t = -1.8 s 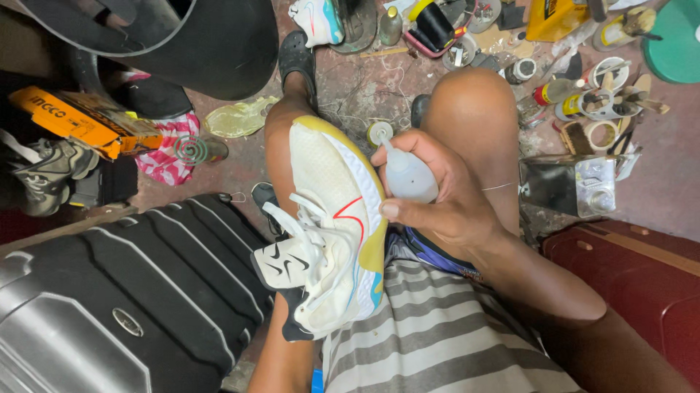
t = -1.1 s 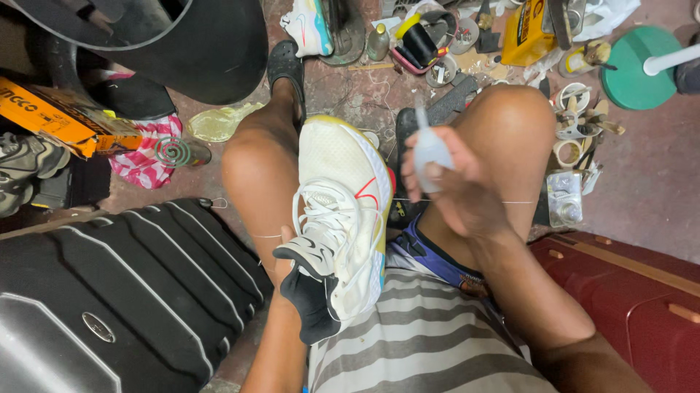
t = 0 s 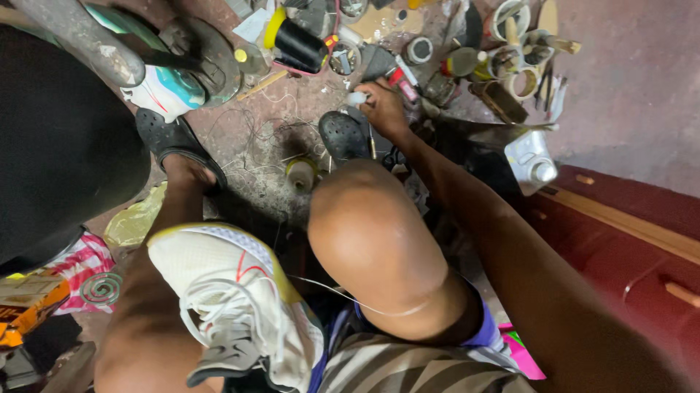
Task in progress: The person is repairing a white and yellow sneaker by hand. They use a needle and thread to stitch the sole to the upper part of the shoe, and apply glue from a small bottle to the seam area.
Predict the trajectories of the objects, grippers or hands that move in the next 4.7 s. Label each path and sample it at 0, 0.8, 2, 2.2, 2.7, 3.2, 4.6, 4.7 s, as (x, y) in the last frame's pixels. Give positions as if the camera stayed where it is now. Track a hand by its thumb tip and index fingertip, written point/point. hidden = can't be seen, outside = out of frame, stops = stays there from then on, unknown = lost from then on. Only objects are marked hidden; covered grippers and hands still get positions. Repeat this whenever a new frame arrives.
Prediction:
white and yellow sneaker: hidden (291, 296) outside outside outside outside outside outside
small translucent glue bottle: (357, 99) (323, 101) stops
right hand: (358, 104)/(357, 88) (391, 96)/(380, 86) (324, 386)/(315, 374) (317, 388)/(307, 376) (315, 370)/(306, 362) (313, 363)/(303, 354) (301, 361)/(288, 358) (300, 362)/(287, 359)

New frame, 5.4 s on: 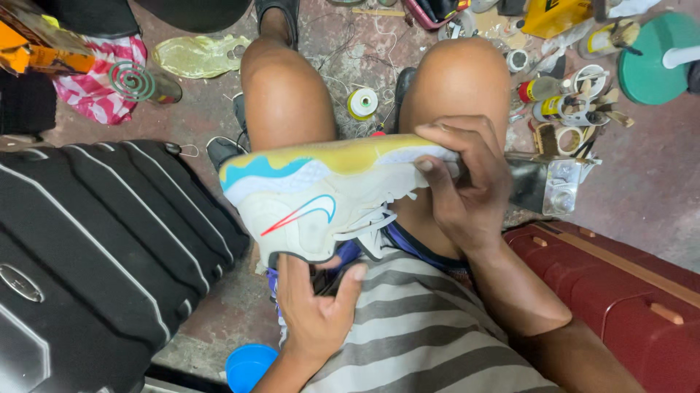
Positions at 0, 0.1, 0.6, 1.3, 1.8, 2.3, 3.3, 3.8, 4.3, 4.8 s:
white and yellow sneaker: (328, 191) (329, 191) (336, 190) (353, 199) (356, 185) (376, 162) (348, 171) (360, 167) stops
white stitching thread: hidden hidden (491, 199) (491, 199) (488, 182) (472, 233) (465, 202) (446, 186) (467, 189) (443, 174)
left hand: (362, 266)/(322, 229) (362, 260)/(322, 225) (346, 241)/(347, 217) (385, 258)/(374, 227) (372, 231)/(371, 208) (383, 211)/(381, 197) (366, 221)/(362, 204) (393, 219)/(386, 205) (409, 233)/(393, 220) (407, 237)/(393, 220)
right hand: (419, 158)/(428, 137) (433, 175)/(446, 158) (450, 236)/(422, 181) (388, 235)/(383, 174) (420, 248)/(399, 190) (554, 238)/(549, 243) (417, 268)/(407, 221) (420, 243)/(425, 202) (430, 221)/(426, 191) (429, 225)/(423, 193)

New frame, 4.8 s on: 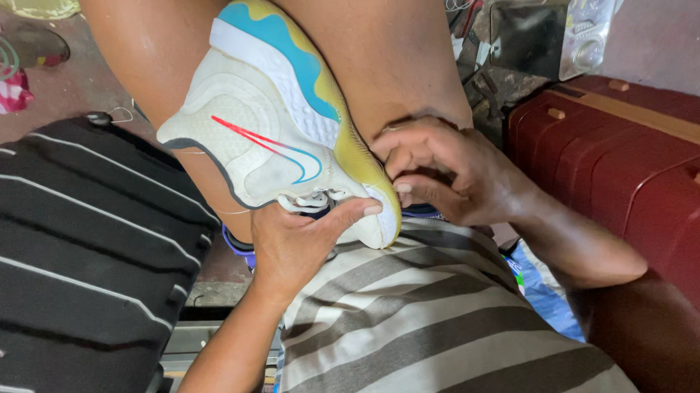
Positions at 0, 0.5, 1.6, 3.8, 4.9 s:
white and yellow sneaker: (284, 131) (284, 130) (267, 129) (237, 98) (278, 134)
white stitching thread: (394, 127) (385, 126) (381, 165) (380, 130) (380, 130)
left hand: (372, 209)/(352, 191) (372, 215)/(354, 194) (331, 185)/(322, 162) (294, 166)/(288, 154) (327, 195)/(321, 183)
right hand: (397, 188)/(380, 147) (390, 197)/(374, 149) (412, 196)/(401, 173) unknown

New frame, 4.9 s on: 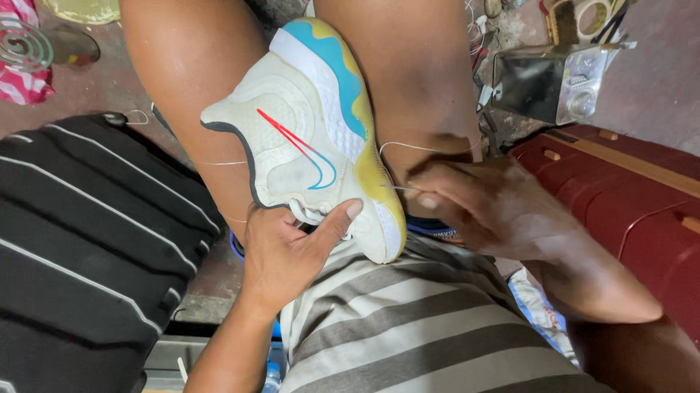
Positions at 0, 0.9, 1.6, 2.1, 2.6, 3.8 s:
white and yellow sneaker: (312, 142) (310, 137) (315, 148) (309, 140) (307, 138) (334, 133)
stitching awl needle: (402, 189) (395, 192) (399, 186) (397, 191) (398, 182) (424, 173)
white stitching thread: (416, 147) (416, 147) (416, 147) (416, 147) (416, 147) (308, 218)
left hand: (353, 207)/(347, 194) (363, 205)/(351, 185) (366, 209)/(352, 198) (362, 207)/(343, 193) (360, 215)/(347, 196) (283, 212)/(268, 197)
right hand: (431, 194)/(415, 182) (434, 196)/(401, 177) (433, 205)/(398, 182) (433, 216)/(400, 183) (437, 198)/(404, 181) (457, 181)/(447, 166)

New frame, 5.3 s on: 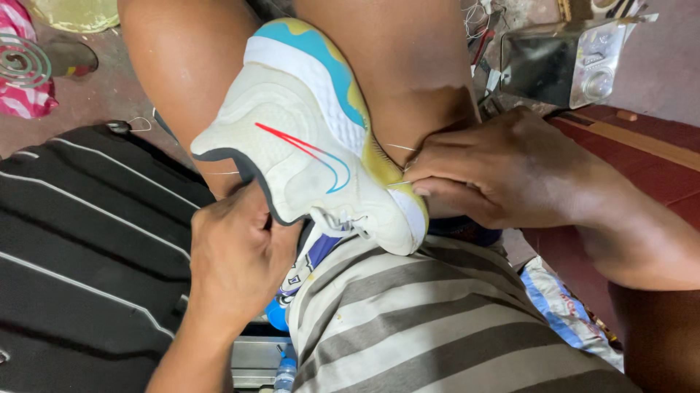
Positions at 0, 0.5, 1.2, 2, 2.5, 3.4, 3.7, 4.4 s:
white and yellow sneaker: (312, 136) (315, 136) (311, 133) (317, 138) (314, 137) (303, 127) (297, 130) (296, 133)
stitching awl needle: (402, 181) (403, 184) (396, 182) (403, 183) (408, 183) (427, 182) (473, 172) (454, 186)
white stitching thread: (400, 147) (404, 148) (402, 144) (399, 152) (403, 153) (418, 150) (420, 180) (430, 156)
left hand: (295, 204)/(289, 195) (316, 218)/(318, 174) (319, 215)/(327, 177) (321, 216)/(331, 180) (301, 245)/(286, 224) (385, 197)/(381, 187) (388, 198)/(378, 183) (411, 204)/(410, 180)
right hand: (423, 189)/(417, 178) (416, 198)/(419, 186) (426, 198)/(416, 174) (406, 200)/(437, 166) (464, 190)/(418, 167) (477, 193)/(476, 182) (510, 184)/(500, 164) (496, 190)/(490, 170)

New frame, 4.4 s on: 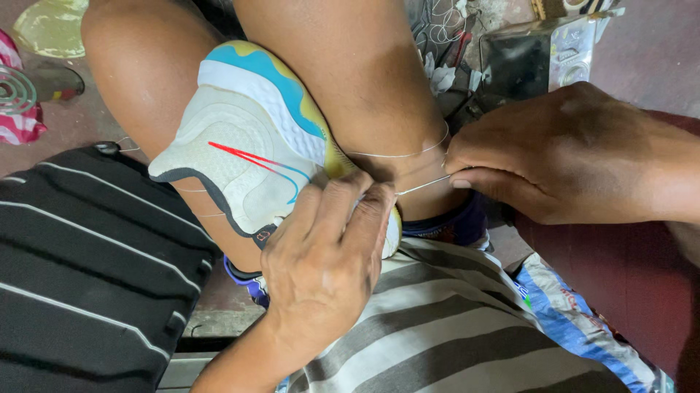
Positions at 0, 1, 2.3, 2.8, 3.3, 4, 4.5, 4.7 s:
white and yellow sneaker: (262, 147) (248, 153) (261, 148) (255, 153) (282, 161) (276, 155) (279, 146) (272, 146)
stitching awl needle: (429, 183) (418, 184) hidden hidden (418, 191) (389, 188) (399, 197) (391, 194)
white stitching thread: (399, 156) (378, 208) (422, 138) (370, 177) (388, 185) (133, 201) (379, 173) (373, 179)
left hand: (384, 207)/(380, 183) (319, 247)/(301, 202) (383, 231)/(338, 140) (385, 224)/(327, 129) (231, 241)/(208, 208) (84, 225)/(67, 261) (290, 226)/(278, 200) (285, 221)/(290, 196)
right hand: (470, 183)/(462, 164) (412, 225)/(405, 217) (410, 183)/(386, 162) (443, 197)/(413, 167) (416, 229)/(395, 169) (349, 212)/(357, 155) (410, 233)/(390, 141) (382, 229)/(375, 146)

